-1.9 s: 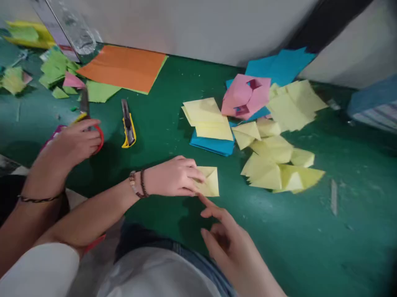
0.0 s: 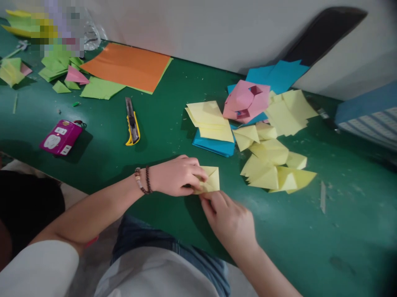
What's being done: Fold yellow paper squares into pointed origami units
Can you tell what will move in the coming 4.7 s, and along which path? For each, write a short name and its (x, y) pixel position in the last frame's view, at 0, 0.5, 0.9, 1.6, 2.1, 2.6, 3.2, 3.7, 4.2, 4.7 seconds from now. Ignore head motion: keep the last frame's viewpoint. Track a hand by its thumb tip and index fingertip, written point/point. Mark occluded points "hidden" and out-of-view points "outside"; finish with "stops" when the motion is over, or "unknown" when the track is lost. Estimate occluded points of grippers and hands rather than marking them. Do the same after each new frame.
folded yellow paper: (207, 180) (208, 182) (205, 180) (204, 185) (209, 173) (223, 167) (220, 172) (221, 170) (222, 169) (225, 169)
left hand: (198, 190)/(197, 193) (197, 189)/(199, 193) (207, 176)/(207, 166) (204, 187)/(212, 165) (212, 174)/(212, 163) (235, 161)/(230, 159) (230, 163)/(222, 163) (230, 162)/(222, 162) (230, 163)/(223, 161) (222, 167)/(221, 161)
right hand: (206, 196)/(208, 205) (220, 175)/(223, 170) (218, 177)/(217, 167) (222, 178)/(221, 167) (221, 178)/(226, 156) (239, 171)/(242, 153) (242, 167)/(238, 157) (253, 166)/(246, 152) (244, 169)/(253, 152) (249, 165)/(251, 154)

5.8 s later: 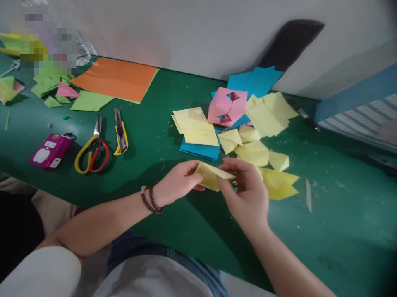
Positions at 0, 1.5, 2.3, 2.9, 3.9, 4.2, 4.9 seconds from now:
folded yellow paper: (212, 176) (210, 167) (207, 171) (204, 175) (216, 181) (218, 184) (218, 184)
left hand: (207, 176)/(212, 176) (213, 167)/(211, 163) (200, 159)/(214, 155) (209, 164)/(216, 160) (215, 172)/(214, 173) (213, 172)/(212, 178) (208, 172)/(214, 170)
right hand: (220, 176)/(222, 161) (219, 171)/(232, 156) (216, 177)/(208, 173) (216, 180)/(203, 170) (224, 176)/(223, 170) stops

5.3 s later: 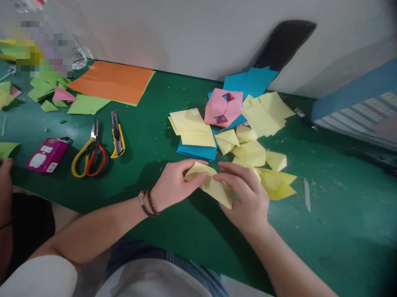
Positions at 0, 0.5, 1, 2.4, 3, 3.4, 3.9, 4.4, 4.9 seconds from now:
folded yellow paper: (211, 183) (209, 180) (209, 180) (215, 195) (213, 187) (210, 186) (217, 184) (222, 179) (215, 182)
left hand: (204, 174)/(208, 168) (199, 171)/(208, 166) (200, 170)/(207, 166) (207, 176)/(210, 178) (202, 174)/(211, 170) (198, 179)/(213, 153) (198, 189)/(219, 153) (214, 185)/(211, 160) (203, 177)/(207, 172)
right hand: (212, 183)/(214, 178) (215, 180)/(210, 174) (221, 178)/(213, 176) (218, 183)/(218, 181) (217, 182)/(215, 178) (212, 185)/(207, 179) (213, 180)/(212, 168) (219, 172)/(218, 169) (218, 172)/(218, 166)

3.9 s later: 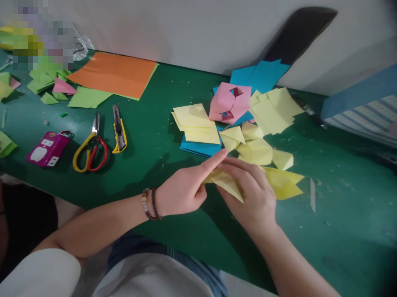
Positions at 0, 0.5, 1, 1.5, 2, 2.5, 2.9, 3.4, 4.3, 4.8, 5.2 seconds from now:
folded yellow paper: (222, 181) (227, 177) (219, 180) (216, 182) (212, 167) (208, 169) (206, 175) (210, 177) (207, 179) (205, 184) (207, 180)
left hand: (202, 186)/(226, 150) (219, 183)/(217, 157) (207, 174)/(211, 169) (209, 177)/(207, 176) (199, 165)/(200, 162) (200, 167)/(200, 164) (202, 168)/(198, 170) (203, 171)/(200, 174) (199, 176)/(198, 177) (205, 176)/(202, 181) (201, 174)/(210, 169)
right hand: (218, 177)/(218, 166) (224, 169)/(223, 167) (223, 170)/(223, 164) (226, 170)/(221, 161) (230, 172)/(219, 160) (217, 179)/(215, 163) (215, 175)/(215, 168) (215, 176)/(216, 165) (215, 178)/(212, 168) (214, 177)/(210, 178) (215, 176)/(213, 176)

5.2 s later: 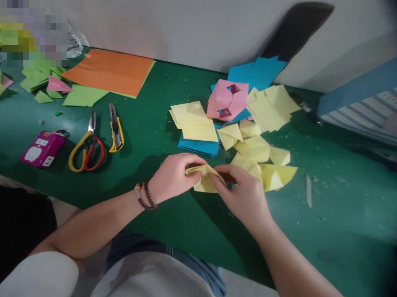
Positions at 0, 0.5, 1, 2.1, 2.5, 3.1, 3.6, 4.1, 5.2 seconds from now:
folded yellow paper: (205, 178) (213, 174) (206, 182) (207, 174) (207, 173) (211, 175) (212, 177) (204, 171) (203, 177)
left hand: (199, 172)/(207, 166) (214, 180)/(215, 164) (210, 175)/(207, 179) (206, 176)/(211, 171) (202, 179)/(212, 167) (204, 181)/(217, 161) (203, 181)/(217, 165) (201, 173)/(208, 169) (211, 174)/(205, 172)
right hand: (213, 174)/(211, 174) (222, 166)/(225, 167) (218, 175)/(218, 173) (215, 174)/(216, 175) (211, 175)/(215, 176) (209, 177)/(220, 189) (210, 178)/(221, 190) (217, 173)/(212, 177) (222, 169)/(223, 170)

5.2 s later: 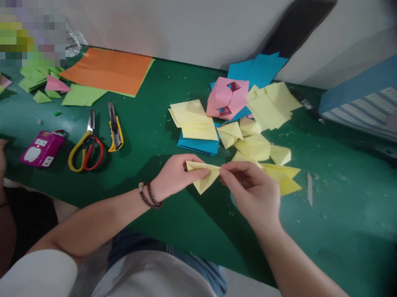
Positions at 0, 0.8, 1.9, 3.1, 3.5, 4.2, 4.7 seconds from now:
folded yellow paper: (203, 176) (205, 186) (206, 193) (203, 191) (199, 186) (200, 183) (197, 181)
left hand: (211, 173)/(205, 171) (210, 176)/(208, 181) (205, 177)/(204, 182) (202, 174)/(201, 178) (198, 167)/(194, 172) (200, 168)/(198, 168) (200, 164)/(195, 167)
right hand: (222, 168)/(223, 169) (217, 173)/(217, 160) (214, 177)/(213, 162) (213, 179)/(207, 165) (209, 177)/(206, 161) (210, 169)/(206, 158) (207, 169)/(200, 158)

